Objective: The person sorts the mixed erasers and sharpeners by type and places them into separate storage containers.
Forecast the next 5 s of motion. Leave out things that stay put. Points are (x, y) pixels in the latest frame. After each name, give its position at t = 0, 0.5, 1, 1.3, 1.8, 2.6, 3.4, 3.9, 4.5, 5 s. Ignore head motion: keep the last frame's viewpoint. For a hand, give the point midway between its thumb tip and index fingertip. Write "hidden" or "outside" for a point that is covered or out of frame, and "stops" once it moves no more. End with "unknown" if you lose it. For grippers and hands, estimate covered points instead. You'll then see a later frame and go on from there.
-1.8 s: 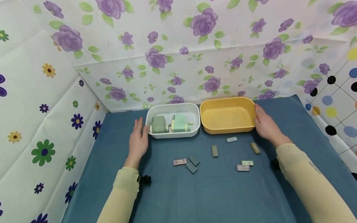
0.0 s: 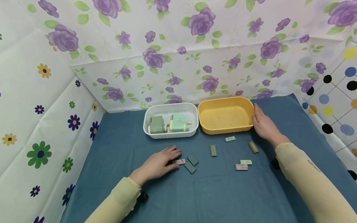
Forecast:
pink eraser: (180, 162) (181, 162) (181, 162) (181, 159) (180, 156) (182, 152) (189, 147) (193, 145) (201, 133) (210, 126)
left hand: (179, 158) (179, 160) (178, 160) (177, 157) (177, 155) (180, 151) (187, 147) (190, 145) (198, 133) (207, 126)

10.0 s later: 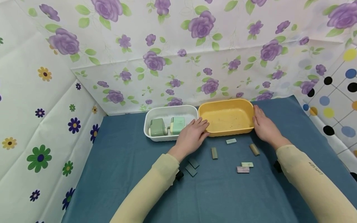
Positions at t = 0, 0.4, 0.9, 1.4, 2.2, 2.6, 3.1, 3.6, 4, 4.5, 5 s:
left hand: (206, 128) (204, 131) (201, 134) (199, 138) (195, 155) (195, 160) (195, 168) (195, 173) (195, 174) (195, 174) (196, 167)

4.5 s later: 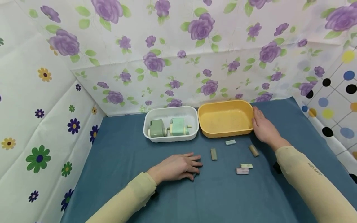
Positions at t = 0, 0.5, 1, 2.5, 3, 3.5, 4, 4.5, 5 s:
dark green eraser: hidden (196, 166) (198, 162) (205, 138) (206, 136) (207, 132) (210, 124) (214, 124) (216, 126)
left hand: (195, 175) (195, 168) (196, 161) (206, 137) (207, 135) (209, 130) (210, 124) (214, 124) (213, 126)

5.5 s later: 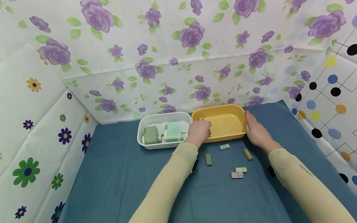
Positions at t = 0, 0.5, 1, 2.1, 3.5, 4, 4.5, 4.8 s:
left hand: (206, 130) (206, 130) (206, 130) (206, 128) (206, 130) (207, 132) (205, 137) (206, 149)

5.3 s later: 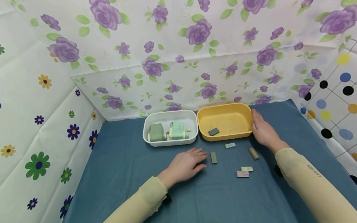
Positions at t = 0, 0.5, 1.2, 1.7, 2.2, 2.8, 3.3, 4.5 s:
left hand: (204, 160) (196, 161) (194, 164) stops

